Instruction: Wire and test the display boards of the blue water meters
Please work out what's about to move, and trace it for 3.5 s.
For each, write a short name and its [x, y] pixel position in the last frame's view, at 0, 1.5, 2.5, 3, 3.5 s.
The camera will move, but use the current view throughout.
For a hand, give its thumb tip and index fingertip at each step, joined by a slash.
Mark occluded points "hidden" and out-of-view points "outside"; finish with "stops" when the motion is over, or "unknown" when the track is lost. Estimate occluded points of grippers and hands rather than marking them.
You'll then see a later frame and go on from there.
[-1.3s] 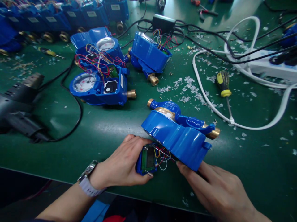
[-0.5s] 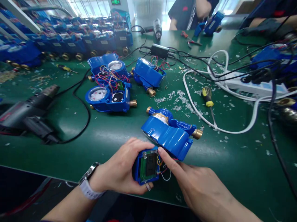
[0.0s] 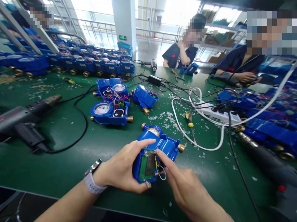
LCD display board in blue casing: [147, 166] [146, 173] [146, 174] [144, 180] [149, 189]
screwdriver with dark green handle: hidden hidden [205, 173] [190, 192] [177, 209]
left hand: [146, 181]/[154, 141] [150, 197]/[151, 145] [147, 202]/[152, 151] [142, 210]/[150, 161] outside/[149, 169]
right hand: [170, 171]/[156, 152] [149, 159]/[164, 162] [197, 151]/[195, 160] unknown

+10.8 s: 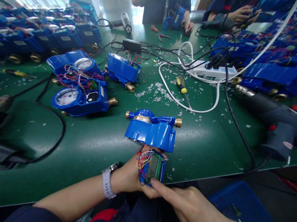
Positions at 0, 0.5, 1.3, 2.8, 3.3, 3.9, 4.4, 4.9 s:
left hand: [160, 190]/[164, 159] [159, 192]/[162, 157] [165, 197]/[163, 156] [164, 204]/[165, 162] [161, 200]/[163, 161] [162, 208]/[164, 162] [162, 214]/[165, 163] [161, 215]/[165, 165]
right hand: [176, 205]/[150, 180] [170, 198]/[149, 179] [181, 197]/[155, 180] [180, 197]/[157, 188] [176, 199]/[149, 179] [178, 195]/[153, 177] [170, 196]/[148, 184] [183, 197]/[157, 188]

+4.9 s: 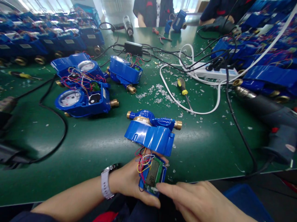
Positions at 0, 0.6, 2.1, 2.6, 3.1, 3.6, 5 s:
LCD display board in blue casing: [153, 175] [154, 176] [137, 180] [133, 176] [133, 173] [133, 177] [132, 174]
screwdriver with dark green handle: hidden [183, 171] [158, 177] [155, 177] [156, 176] [153, 179] hidden
left hand: [161, 217]/[166, 166] [159, 217]/[165, 162] [127, 180]/[130, 155] [131, 183]/[121, 160] [120, 166]/[123, 163] [124, 158]/[123, 164] [139, 185]/[128, 158]
right hand: [183, 200]/[158, 190] [185, 172]/[170, 167] [146, 181]/[151, 182] [142, 187]/[149, 184] [147, 180]/[149, 175] [148, 184]/[140, 175] unknown

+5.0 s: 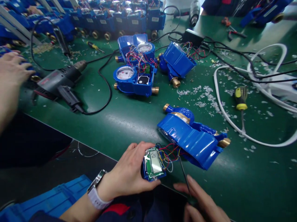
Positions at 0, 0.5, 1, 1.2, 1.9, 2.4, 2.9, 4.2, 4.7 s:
LCD display board in blue casing: [154, 163] [154, 161] [157, 160] [158, 159] [158, 159] [159, 160] stops
screwdriver with dark green handle: hidden [167, 162] [171, 161] [172, 161] [174, 158] [172, 161] [172, 162] [171, 160] [170, 158]
left hand: [156, 177]/[156, 147] [154, 174]/[154, 146] [159, 170]/[158, 146] [161, 171]/[159, 144] [162, 171]/[160, 146] [163, 177]/[161, 145] [159, 169]/[160, 146] [157, 169]/[159, 145] [156, 169]/[159, 146]

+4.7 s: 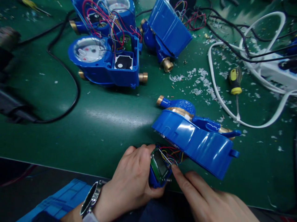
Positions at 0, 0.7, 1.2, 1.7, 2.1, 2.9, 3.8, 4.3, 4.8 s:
screwdriver with dark green handle: [171, 163] [170, 161] [170, 160] [169, 162] [167, 160] [171, 157] [180, 157] stops
left hand: [155, 176]/[156, 150] [157, 175]/[156, 150] [157, 174]/[157, 149] [158, 172]/[157, 149] [157, 171]/[156, 148] [154, 175]/[157, 148] [162, 172]/[166, 145] stops

